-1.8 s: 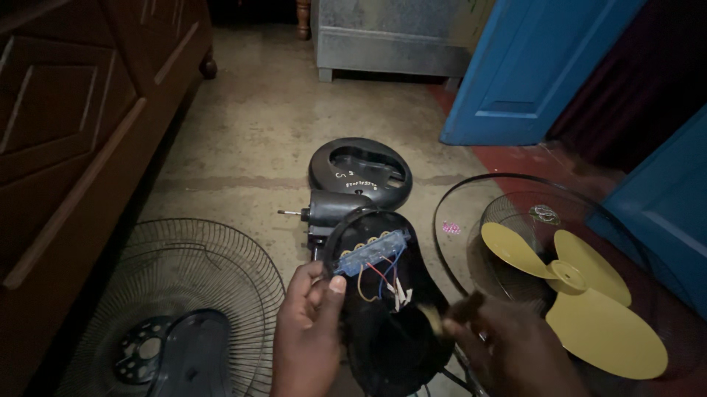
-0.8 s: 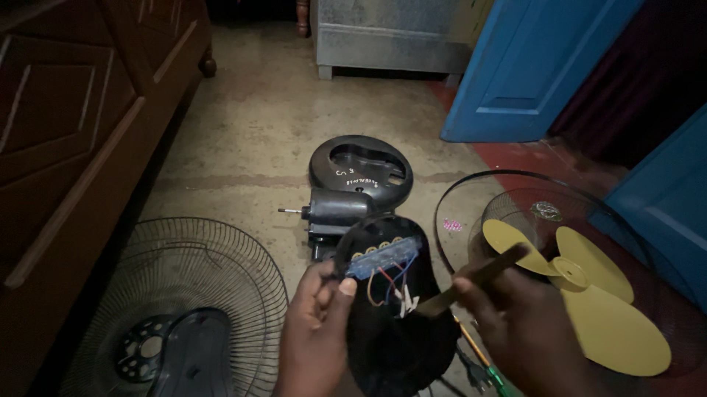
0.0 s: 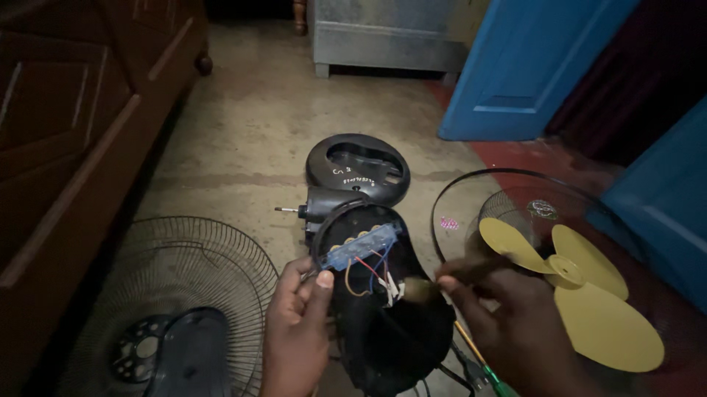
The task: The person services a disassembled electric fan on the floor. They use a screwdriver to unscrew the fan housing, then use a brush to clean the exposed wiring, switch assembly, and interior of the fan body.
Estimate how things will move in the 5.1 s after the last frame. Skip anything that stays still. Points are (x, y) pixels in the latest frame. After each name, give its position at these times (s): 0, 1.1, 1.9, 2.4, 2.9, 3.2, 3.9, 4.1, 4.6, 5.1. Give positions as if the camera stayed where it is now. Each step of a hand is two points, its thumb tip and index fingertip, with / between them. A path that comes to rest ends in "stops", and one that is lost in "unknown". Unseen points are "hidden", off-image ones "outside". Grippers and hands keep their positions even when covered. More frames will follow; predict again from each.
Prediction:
small paintbrush: (455, 277) (505, 321) (507, 334) (543, 331) (472, 348) (456, 347) (446, 370) (456, 363) (414, 363) (483, 355)
left hand: (325, 276)/(330, 265) (328, 278)/(327, 263) (330, 287)/(326, 267) (325, 281)/(323, 264) (344, 293)/(337, 271) (332, 290)/(326, 269) (329, 289)/(323, 269) (330, 293)/(325, 272) (336, 293)/(331, 272) (312, 285)/(310, 267)
right hand: (440, 282)/(440, 276) (533, 346)/(529, 325) (485, 340)/(483, 330) (534, 337)/(524, 329) (458, 354)/(450, 345) (456, 352)/(449, 349) (436, 383)/(438, 375) (446, 372)/(440, 362) (428, 392)/(426, 373) (466, 362)/(458, 356)

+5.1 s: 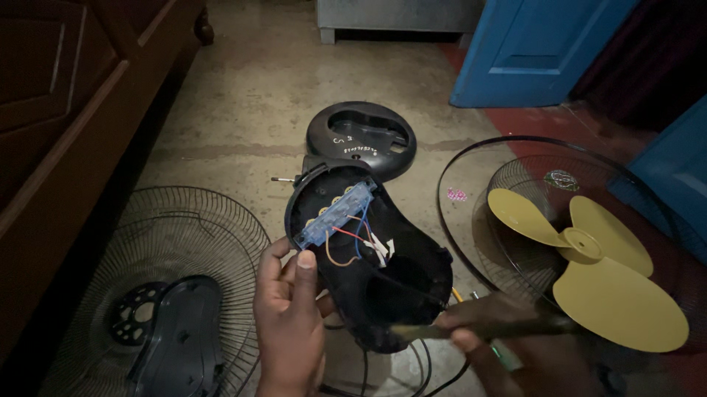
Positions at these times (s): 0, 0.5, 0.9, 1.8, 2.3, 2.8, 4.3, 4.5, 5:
black fan housing with blue switch and wires: (371, 256) (372, 259) (374, 257) (375, 259) (372, 258) (374, 258) (402, 278) (392, 271) (394, 270)
small paintbrush: (481, 329) (455, 344) (454, 331) (496, 332) (471, 326) (494, 332) (462, 317) (543, 292) (410, 336)
left hand: (303, 255)/(303, 237) (308, 256)/(307, 238) (312, 257)/(310, 237) (311, 255)/(310, 236) (308, 256)/(306, 236) (312, 256)/(310, 236) (358, 267)/(351, 245) (343, 262)/(336, 240) (343, 263)/(338, 240)
right hand: (462, 335)/(455, 330) (445, 350)/(445, 337) (442, 341)/(446, 332) (473, 326)/(474, 327) (464, 335)/(466, 333) (473, 333)/(466, 320) (476, 322)/(479, 316) (556, 279)/(544, 276) (428, 376)/(416, 359)

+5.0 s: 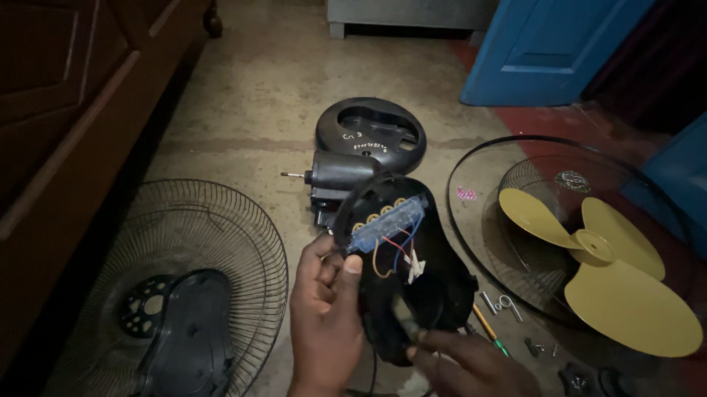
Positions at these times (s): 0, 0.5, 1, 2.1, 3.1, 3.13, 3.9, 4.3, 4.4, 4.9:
black fan housing with blue switch and wires: (405, 268) (417, 273) (402, 268) (409, 273) (419, 277) (416, 275) (381, 259) (381, 258) (384, 257) (387, 259)
small paintbrush: (418, 334) (427, 331) (558, 306) (451, 338) (486, 339) (492, 337) (549, 321) (499, 312) (521, 307) (525, 303)
left hand: (354, 260)/(348, 236) (375, 269)/(368, 246) (350, 260)/(344, 236) (362, 264)/(353, 239) (374, 267)/(365, 244) (372, 267)/(363, 244) (318, 253)/(313, 236) (317, 252)/(312, 236) (317, 251)/(313, 235) (324, 254)/(318, 238)
right hand: (435, 375)/(424, 357) (429, 342)/(423, 323) (557, 304)/(549, 309) (466, 338)/(459, 339) (489, 324)/(482, 326) (498, 318)/(491, 323) (532, 313)/(522, 308) (503, 306)/(498, 304) (519, 301)/(509, 301) (516, 298)/(510, 302)

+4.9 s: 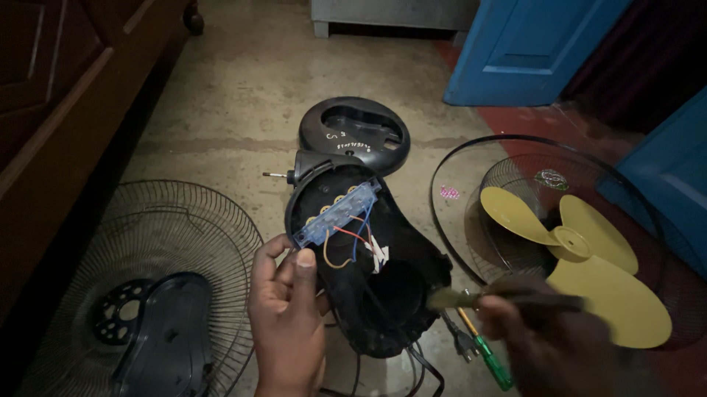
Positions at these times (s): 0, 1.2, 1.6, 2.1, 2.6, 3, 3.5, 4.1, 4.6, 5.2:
small paintbrush: (505, 300) (506, 314) (489, 322) (472, 315) (540, 336) (516, 327) (469, 341) (495, 359) (459, 362) (510, 338)
right hand: (496, 295)/(491, 298) (488, 314)/(477, 317) (478, 320)/(472, 327) (473, 319)/(461, 317) (531, 311)/(515, 321) (510, 327)/(491, 334) (471, 338)/(461, 340) (459, 353)/(469, 358) (445, 365)/(442, 373) (486, 324)/(482, 327)

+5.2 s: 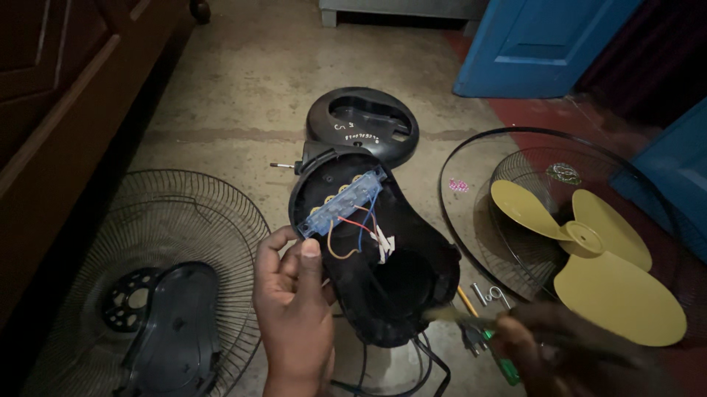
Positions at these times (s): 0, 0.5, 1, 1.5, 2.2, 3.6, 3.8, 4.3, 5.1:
black fan housing with blue switch and wires: (376, 248) (379, 250) (392, 257) (387, 263) (423, 264) (442, 272) (434, 273) (438, 280) (433, 265)
small paintbrush: (519, 333) (448, 352) (480, 335) (539, 271) (521, 284) (523, 304) (498, 295) (536, 286) (534, 281)
black fan motor with shaft: (319, 151) (319, 151) (319, 151) (319, 151) (334, 175) (345, 173) (347, 177) (349, 183) (346, 183)
left hand: (309, 247)/(304, 231) (316, 251)/(309, 234) (337, 254)/(326, 234) (324, 250)/(332, 236) (391, 288)/(340, 208) (393, 313)/(387, 227) (386, 303)/(383, 213) (385, 308)/(381, 225) (383, 292)/(373, 207)
right hand: (495, 318)/(490, 321) (457, 351)/(459, 346) (488, 327)/(486, 329) (534, 284)/(522, 265) (485, 287)/(499, 285) (534, 304)/(528, 298) (521, 299)/(511, 290) (519, 275)/(498, 267) (544, 293)/(526, 273)

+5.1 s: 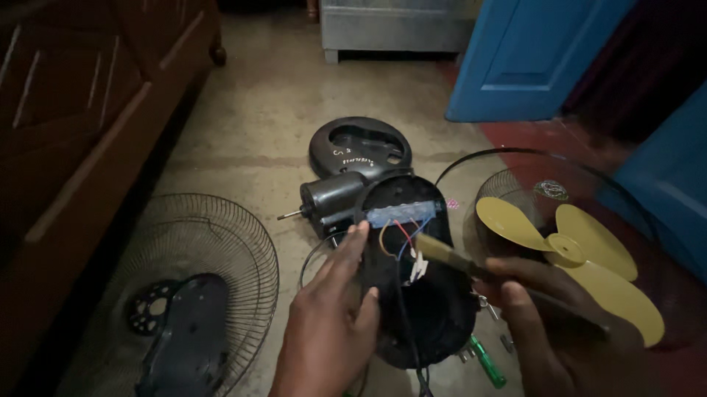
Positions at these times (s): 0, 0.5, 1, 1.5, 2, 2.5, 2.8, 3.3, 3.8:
black fan housing with blue switch and wires: (414, 270) (399, 265) (397, 267) (405, 273) (425, 286) (435, 286) (435, 288) (433, 288) (423, 281)
small paintbrush: (508, 285) (444, 324) (458, 304) (444, 300) (495, 323) (474, 285) (490, 284) (492, 314) (530, 287)
left hand: (372, 296)/(360, 220) (357, 295)/(337, 214) (358, 297)/(339, 217) (367, 306)/(353, 227) (384, 319)/(379, 243) (393, 328)/(392, 257) (394, 329)/(396, 258) (393, 325)/(394, 253) (380, 319)/(377, 244)
right hand: (516, 294)/(502, 278) (459, 318)/(462, 292) (471, 331)/(458, 310) (458, 315)/(454, 295) (512, 325)/(499, 311) (517, 318)/(503, 299) (511, 317)/(499, 301) (507, 314)/(496, 300) (517, 309)/(507, 296)

